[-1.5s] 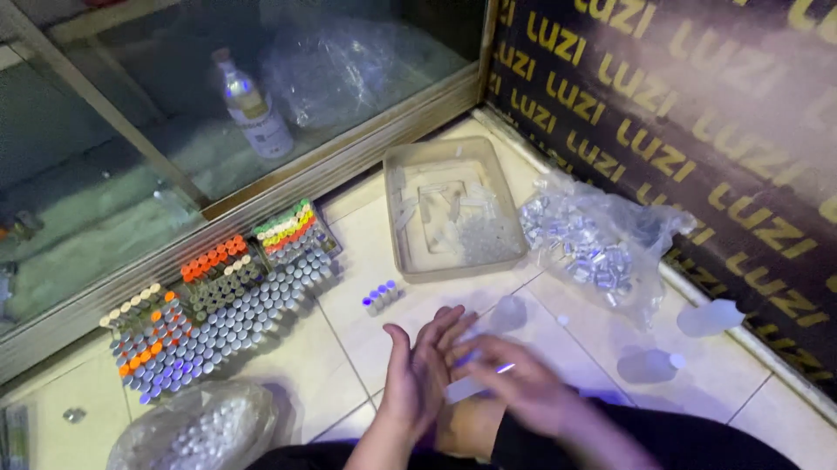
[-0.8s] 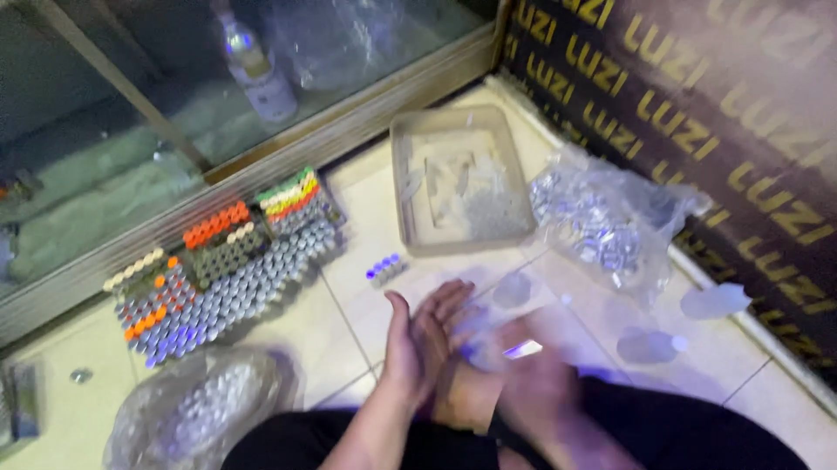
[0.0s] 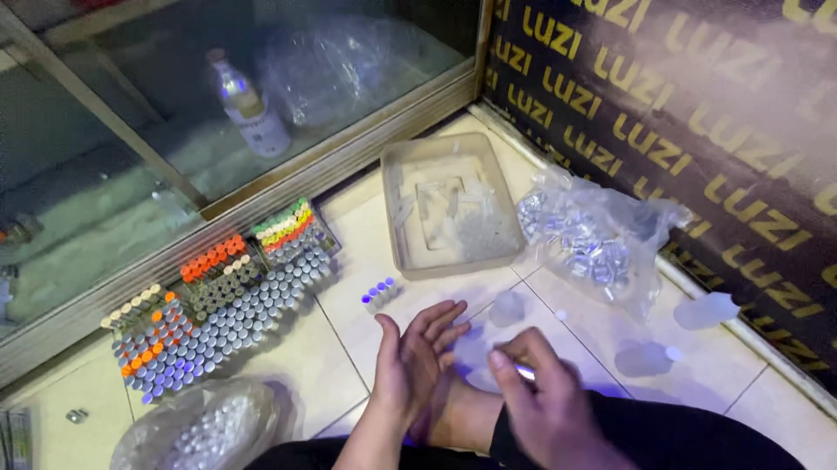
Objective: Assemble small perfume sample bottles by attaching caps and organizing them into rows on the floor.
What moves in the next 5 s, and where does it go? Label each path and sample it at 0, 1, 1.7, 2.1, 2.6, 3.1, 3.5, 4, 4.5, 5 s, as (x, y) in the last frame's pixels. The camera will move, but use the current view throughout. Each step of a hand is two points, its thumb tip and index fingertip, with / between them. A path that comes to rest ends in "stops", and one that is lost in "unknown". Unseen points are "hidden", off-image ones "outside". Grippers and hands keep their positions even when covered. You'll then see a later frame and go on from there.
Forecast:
frosted roll-on perfume bottle: (497, 366) (454, 380) (488, 354) (446, 381) (492, 363) (473, 387) (488, 375) (504, 360) (454, 385) (463, 366)
silver bottle cap: (524, 372) hidden (509, 365) (511, 368) (515, 373) (516, 376) (503, 400) (540, 360) (520, 373) (498, 386)
left hand: (382, 322)/(452, 309) (391, 332)/(450, 310) (377, 319)/(435, 300) (399, 330)/(448, 313) (381, 319)/(433, 304) (375, 322)/(442, 306) (380, 325)/(437, 308) (386, 323)/(448, 309) (397, 320)/(453, 308) (384, 320)/(437, 302)
right hand: (473, 382)/(473, 387) (461, 356)/(468, 366) (469, 357)/(482, 359) (455, 368)/(452, 365) (477, 364)/(485, 370) (481, 371)/(477, 368) (475, 379)/(480, 380) (499, 361)/(507, 351) (463, 364)/(471, 366) (478, 362)/(483, 366)

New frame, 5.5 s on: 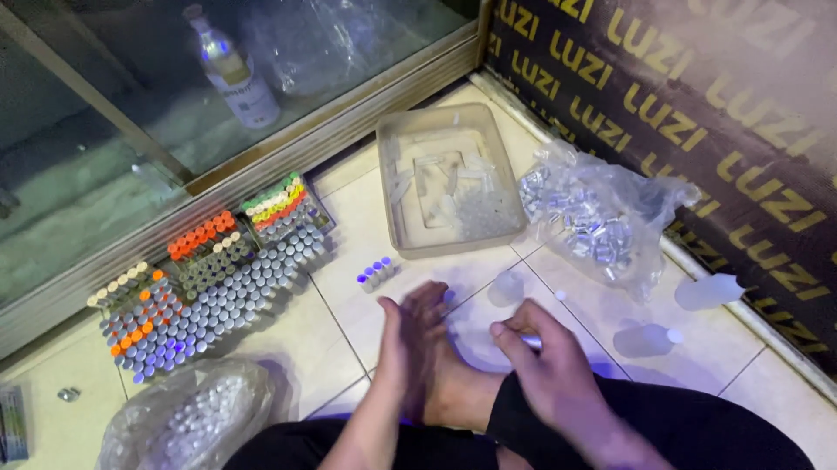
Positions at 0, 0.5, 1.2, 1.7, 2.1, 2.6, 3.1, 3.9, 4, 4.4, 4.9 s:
frosted roll-on perfume bottle: (498, 336) (465, 378) (438, 381) (489, 352) (457, 390) (456, 392) (440, 382) (442, 358) (451, 357) (462, 335) (471, 341)
silver bottle cap: (530, 342) (502, 368) (515, 360) (525, 354) (508, 362) (489, 373) (469, 383) (469, 363) (483, 349) (494, 326) (502, 331)
left hand: (386, 299)/(442, 280) (384, 300)/(470, 294) (386, 295)/(456, 288) (383, 294)/(466, 291) (398, 301)/(461, 289) (401, 302)/(446, 283) (399, 302)/(447, 283) (389, 295)/(453, 284) (396, 296)/(459, 287) (473, 343)/(474, 333) (479, 348)/(471, 342)
right hand: (491, 335)/(496, 341) (467, 361)/(473, 368) (484, 361)/(477, 354) (499, 338)/(516, 353) (468, 376)/(473, 372) (466, 372)/(469, 373) (479, 382)/(468, 378) (464, 325)/(455, 309) (454, 355)/(454, 353) (487, 345)/(476, 317) (491, 333)/(487, 336)

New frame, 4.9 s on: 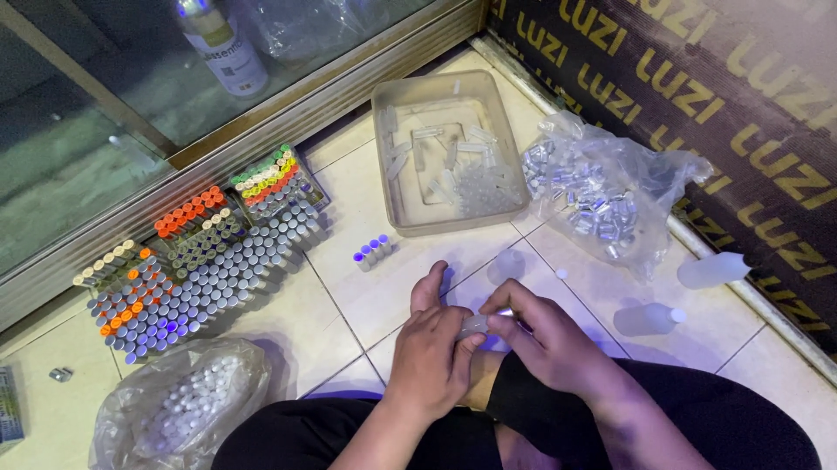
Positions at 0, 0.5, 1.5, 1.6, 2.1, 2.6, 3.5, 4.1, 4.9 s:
frosted roll-on perfume bottle: (471, 326) (470, 328) (441, 297) (444, 301) (500, 331) (503, 321) (473, 319) (477, 334) (478, 337)
silver bottle cap: (504, 316) (498, 311) (475, 377) (489, 366) (505, 309) (513, 280) (533, 283) (495, 319) (499, 326)
left hand: (479, 334)/(470, 327) (479, 334)/(474, 343) (453, 311)/(443, 303) (457, 313)/(442, 315) (504, 360)/(512, 339) (511, 365)/(512, 342) (481, 334)/(483, 335) (490, 340)/(480, 342) (493, 343)/(474, 349)
right hand: (492, 318)/(487, 321) (507, 340)/(483, 301) (446, 383)/(442, 323) (453, 370)/(444, 367) (471, 341)/(471, 290) (485, 321)/(499, 265) (530, 294)/(519, 268) (500, 322)/(491, 313) (511, 308)/(516, 326)

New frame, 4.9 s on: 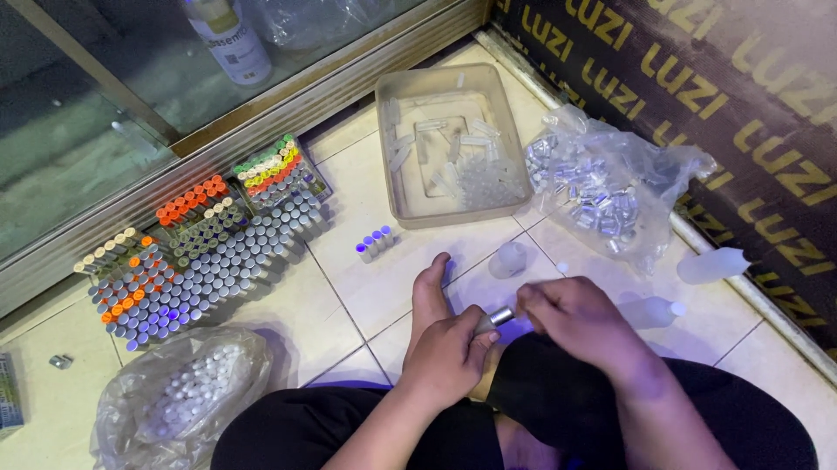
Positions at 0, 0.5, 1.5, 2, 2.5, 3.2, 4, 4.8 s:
frosted roll-on perfume bottle: (480, 326) (481, 329) (478, 334) (484, 318) (482, 318) (482, 328) (495, 298) (416, 305)
silver bottle cap: (501, 316) (501, 320) hidden hidden hidden (501, 316) (531, 276) (450, 303)
left hand: (495, 333)/(476, 339) (496, 334)/(479, 337) (486, 323)/(448, 263) (494, 327)/(491, 321) (488, 323)/(481, 317) (479, 329)/(460, 289) (374, 279)/(421, 261) (391, 303)/(418, 300)
right hand: (514, 299)/(518, 317) (508, 293)/(530, 341) (477, 317)/(498, 328) (482, 295)/(510, 317) (479, 292)/(511, 327) (491, 325)/(489, 314) (495, 299)/(506, 289) (414, 322)/(435, 302)

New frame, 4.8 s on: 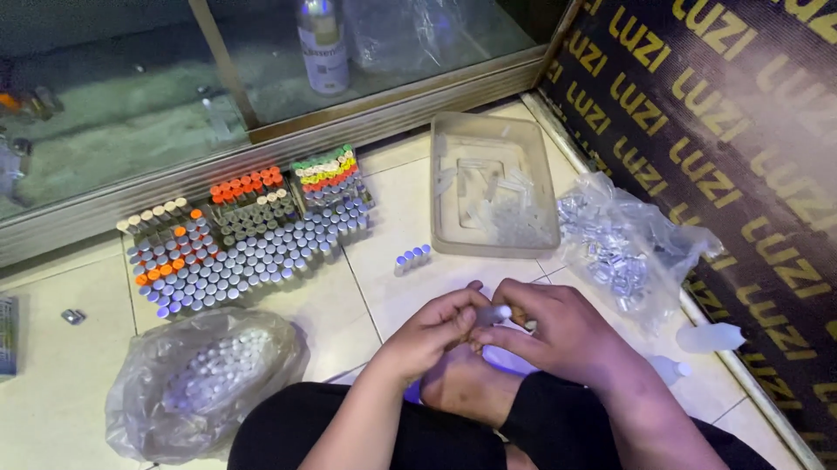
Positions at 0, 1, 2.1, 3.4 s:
frosted roll-on perfume bottle: (490, 315) (209, 151) (206, 121) hidden
silver bottle cap: (521, 319) (400, 289) (421, 301) hidden
left hand: (471, 308)/(490, 311) (229, 155)/(211, 145) (209, 141)/(180, 126) (472, 318)/(475, 324)
right hand: (486, 330)/(503, 316) (400, 298)/(399, 289) (416, 309)/(413, 300) (549, 388)/(566, 374)

